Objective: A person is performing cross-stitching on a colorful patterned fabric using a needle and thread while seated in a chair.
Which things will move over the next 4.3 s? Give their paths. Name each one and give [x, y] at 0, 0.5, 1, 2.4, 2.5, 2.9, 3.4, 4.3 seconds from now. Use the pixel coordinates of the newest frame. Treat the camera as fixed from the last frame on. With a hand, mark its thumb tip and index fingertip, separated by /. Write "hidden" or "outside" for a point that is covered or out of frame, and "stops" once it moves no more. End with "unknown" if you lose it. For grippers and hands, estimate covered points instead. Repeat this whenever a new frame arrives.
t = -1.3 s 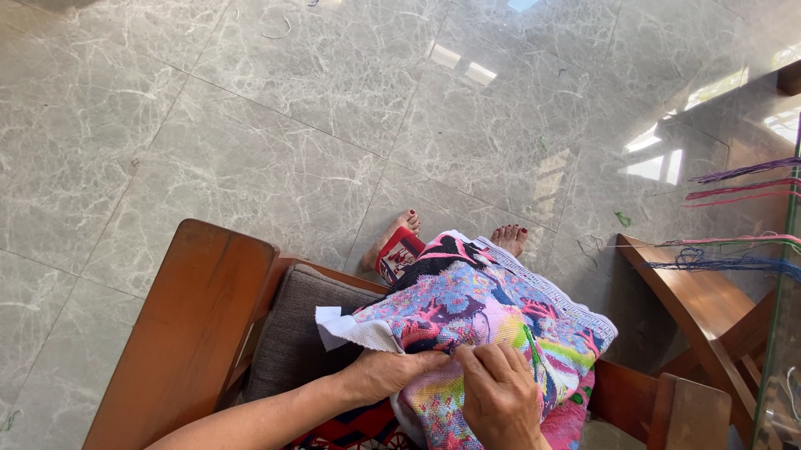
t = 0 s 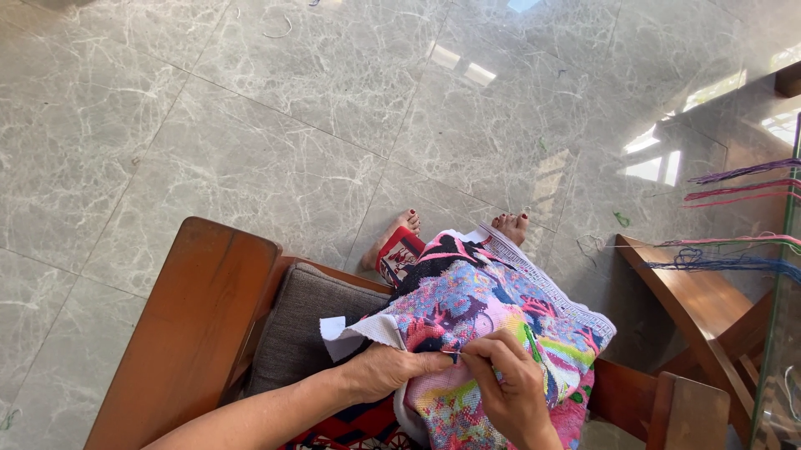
left hand: [455, 356]/[464, 335] [451, 375]/[456, 362] [458, 372]/[445, 336] [447, 365]/[455, 346] [447, 365]/[458, 346] [447, 352]/[458, 336] [447, 351]/[460, 338] [450, 363]/[460, 345]
right hand: [468, 353]/[465, 352] [455, 376]/[445, 362] unknown

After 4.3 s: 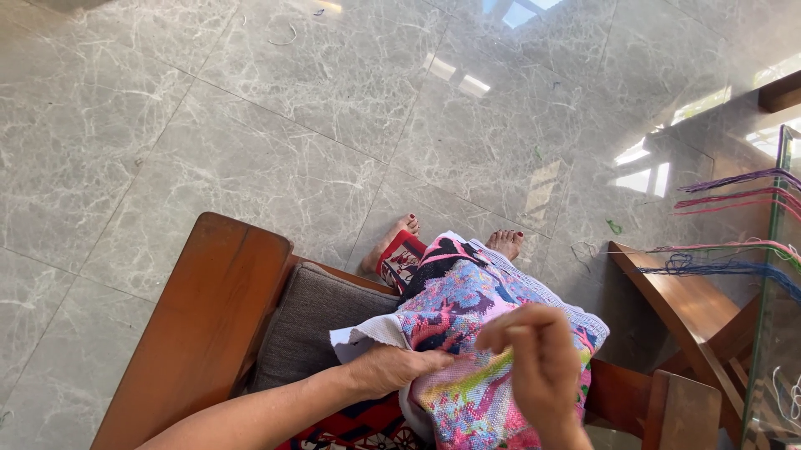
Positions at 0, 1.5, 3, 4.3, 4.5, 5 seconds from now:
needle with dark thread: hidden hidden [477, 348] [470, 390] [466, 355] [464, 353]
right hand: [514, 328]/[506, 334] [473, 355]/[466, 345] [481, 358]/[485, 349] [475, 403]/[472, 396] [478, 368]/[477, 353] [477, 364]/[475, 349]

